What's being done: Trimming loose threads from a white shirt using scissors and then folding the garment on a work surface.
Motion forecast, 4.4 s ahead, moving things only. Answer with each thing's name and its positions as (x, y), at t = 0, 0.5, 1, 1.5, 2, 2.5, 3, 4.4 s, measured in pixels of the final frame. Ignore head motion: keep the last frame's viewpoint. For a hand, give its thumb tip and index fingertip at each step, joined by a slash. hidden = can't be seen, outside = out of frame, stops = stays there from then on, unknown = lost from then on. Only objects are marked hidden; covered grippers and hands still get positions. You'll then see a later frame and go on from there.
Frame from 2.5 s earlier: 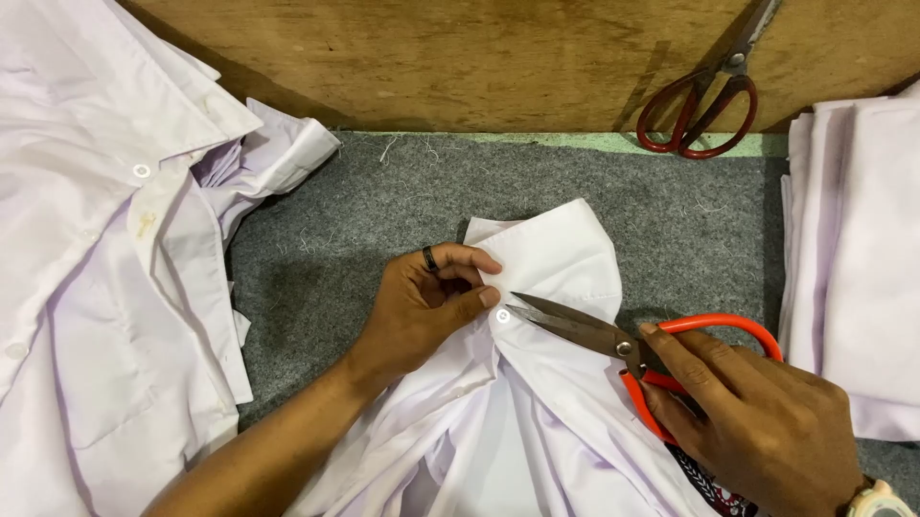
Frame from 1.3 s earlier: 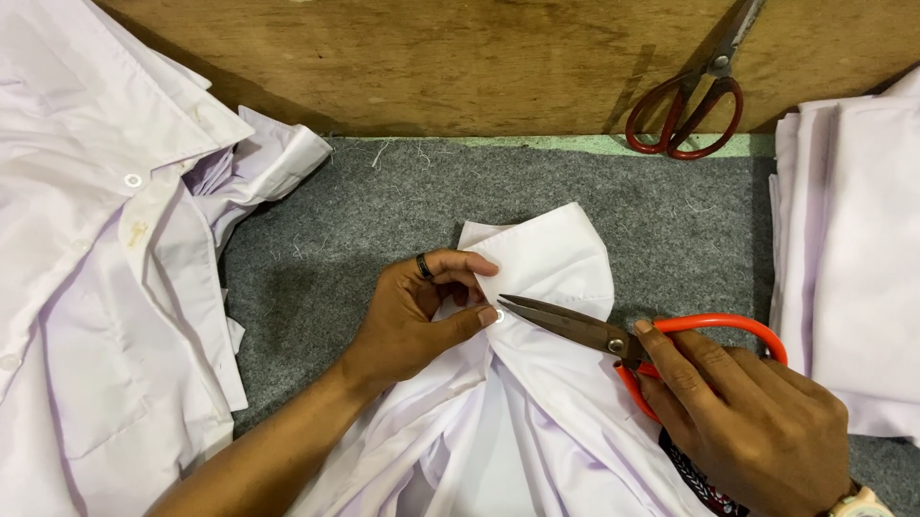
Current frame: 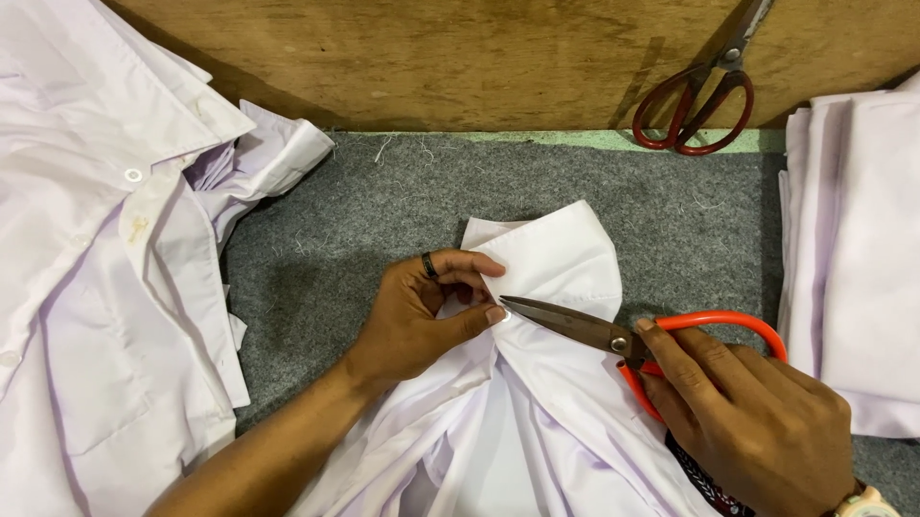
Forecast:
orange-red handled scissors: (631, 348) (626, 348) (624, 348) (625, 349) (666, 335) (716, 259) (700, 265) (757, 297)
white shirt with black badge: (513, 409) (514, 408) (516, 411) (516, 413) (519, 412) (516, 404) (518, 414) (486, 491)
left hand: (502, 313)/(501, 274) (503, 316)/(505, 275) (507, 321)/(510, 277) (507, 321)/(510, 278) (504, 316)/(507, 271) (486, 283)/(492, 223) (460, 307)/(486, 204) (419, 372)/(431, 370)
right hand: (643, 359)/(645, 321) (637, 366)/(642, 321) (635, 362)/(637, 320) (641, 362)/(638, 322) (675, 365)/(686, 307) (713, 304)/(749, 239) (706, 307)/(715, 262) (616, 252)/(616, 236)

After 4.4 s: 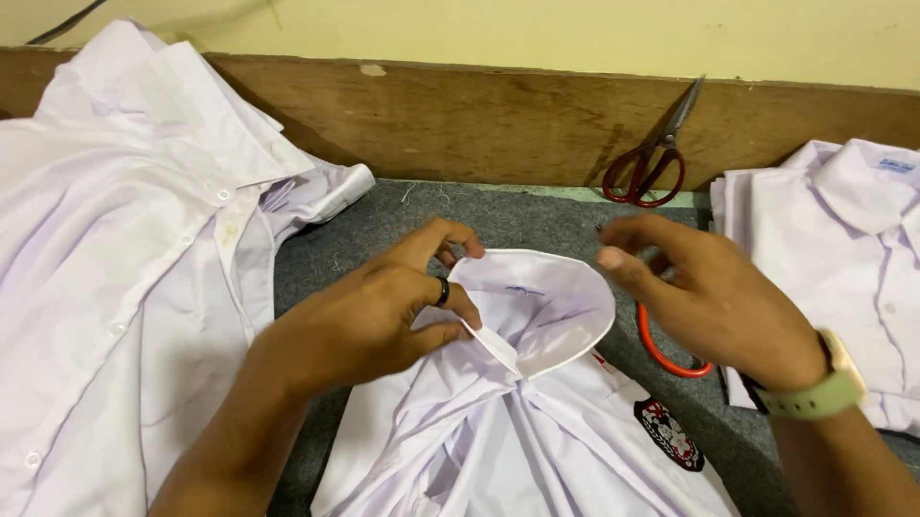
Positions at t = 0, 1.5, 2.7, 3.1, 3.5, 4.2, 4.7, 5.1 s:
white shirt with black badge: (517, 424) (509, 405) (502, 394) (498, 391) (496, 385) (504, 388) stops
left hand: (466, 336)/(474, 336) (464, 269)/(459, 295) (451, 311)/(473, 307) (440, 282)/(454, 270) (436, 237)/(448, 240) (447, 248)/(451, 227) (436, 233)/(442, 210) (435, 263)/(447, 231)
right hand: (604, 249)/(600, 249) (560, 276)/(566, 306) (549, 245)/(568, 223) (561, 246)/(564, 224) (553, 253)/(537, 260) (555, 234)/(549, 239) (547, 239)/(535, 244) (560, 232)/(541, 230)

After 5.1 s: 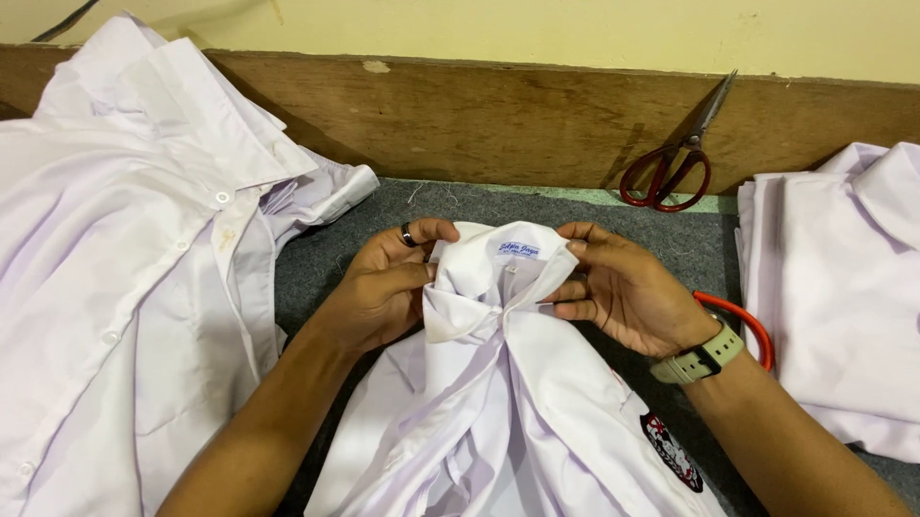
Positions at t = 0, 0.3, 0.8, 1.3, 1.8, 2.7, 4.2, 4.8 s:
white shirt with black badge: (510, 399) (508, 403) (500, 409) (496, 404) (502, 410) (513, 443) (514, 434) (507, 441)
left hand: (438, 273)/(453, 240) (445, 288)/(462, 262) (431, 266)/(435, 258) (461, 268)/(472, 236) (513, 328)/(485, 337) (531, 435)/(492, 416) (491, 333)/(499, 349) (469, 380)/(478, 311)
right hand: (573, 243)/(552, 238) (555, 280)/(550, 239) (567, 293)/(548, 246) (565, 315)/(556, 268) (535, 311)/(549, 273) (562, 375)/(545, 378) (621, 352)/(614, 358) (557, 320)/(555, 307)

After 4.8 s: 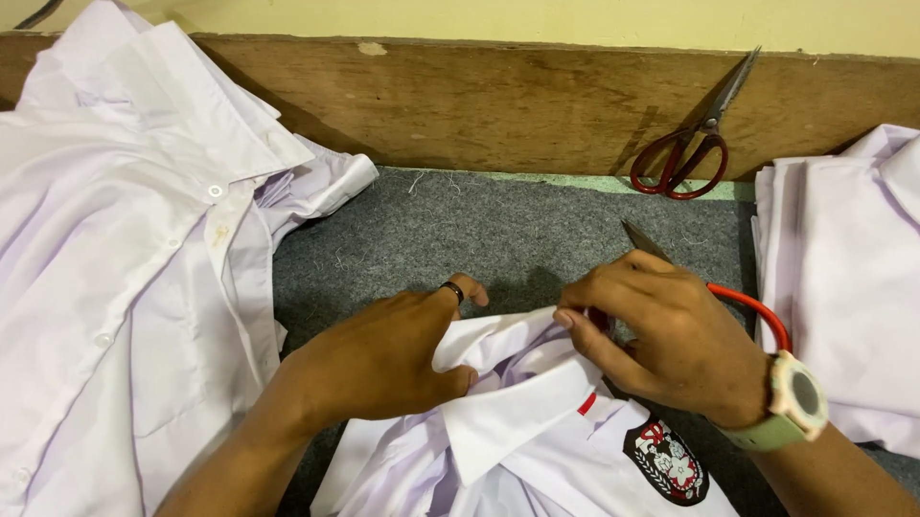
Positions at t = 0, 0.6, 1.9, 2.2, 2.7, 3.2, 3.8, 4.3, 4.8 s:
white shirt with black badge: (510, 445) (513, 450) (508, 441) (499, 443) (498, 438) (512, 423) (519, 445) (521, 451) (516, 455)
left hand: (470, 381)/(481, 308) (457, 393)/(498, 289) (468, 313)/(430, 327) (470, 325)/(445, 307) (422, 299)/(395, 304) (496, 357)/(475, 349) (530, 409)/(512, 388) (512, 462)/(511, 398) (495, 461)/(485, 389)
right hand: (563, 320)/(560, 306) (593, 345)/(577, 341) (570, 349)/(553, 290) (519, 407)/(540, 392) (538, 404)/(579, 386) (587, 326)/(599, 302) (552, 378)/(568, 374) (542, 411)/(563, 382) (516, 439)/(562, 417)

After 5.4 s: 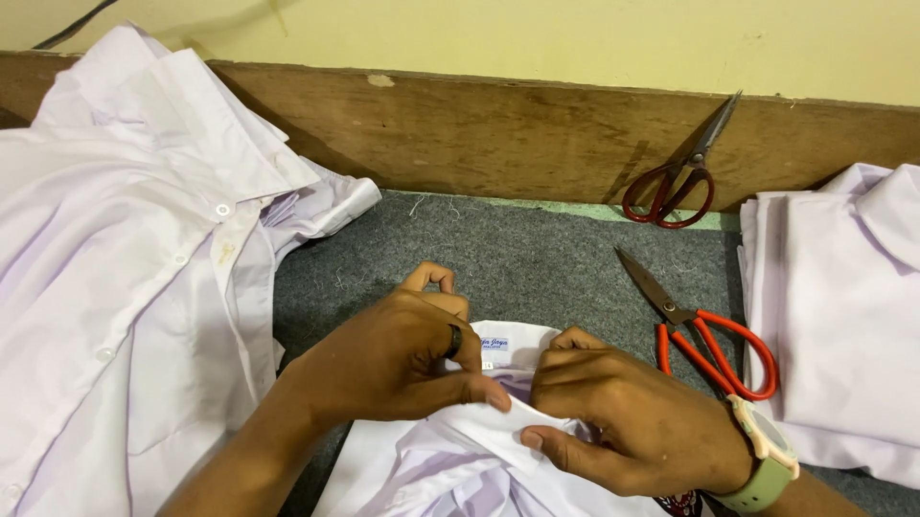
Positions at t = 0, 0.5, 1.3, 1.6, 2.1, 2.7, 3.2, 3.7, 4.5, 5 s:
white shirt with black badge: (496, 452) (489, 451) (440, 456) (441, 458) (442, 455) (465, 453) (452, 459) (452, 459) (491, 437) (487, 436)
left hand: (503, 402)/(478, 401) (511, 371)/(447, 375) (493, 352)/(420, 372) (481, 357)/(411, 373) (460, 326)/(398, 348) (473, 319)/(414, 336) (480, 376)/(483, 327) (445, 331)/(445, 344) (459, 342)/(473, 315) (446, 321)/(443, 311)
right hand: (522, 443)/(560, 444) (521, 420)/(569, 435) (474, 513)/(535, 494) (471, 514)/(532, 500) (507, 506)/(522, 494) (524, 377)/(497, 364) (508, 461)/(518, 423) (482, 499)/(566, 478) (602, 297)/(603, 353) (518, 374)/(509, 391)

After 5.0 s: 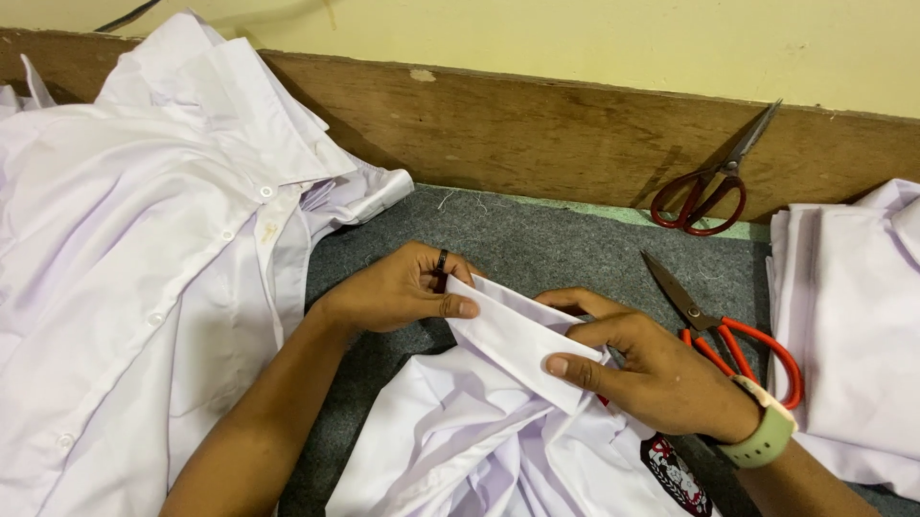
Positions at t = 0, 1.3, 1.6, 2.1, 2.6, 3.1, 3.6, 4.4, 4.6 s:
left hand: (473, 312)/(470, 302) (467, 331)/(481, 282) (476, 320)/(479, 301) (528, 353)/(499, 330) (490, 324)/(463, 316) (485, 284)/(469, 299) (478, 304)/(473, 297) (480, 289)/(483, 265) (480, 305)/(484, 277)
right hand: (546, 364)/(534, 382) (537, 347)/(536, 319) (535, 347)/(536, 344) (531, 351)/(516, 342) (532, 341)/(555, 370) (538, 332)/(562, 370) (548, 322)/(565, 360) (542, 336)/(544, 351) (542, 335)/(542, 350)

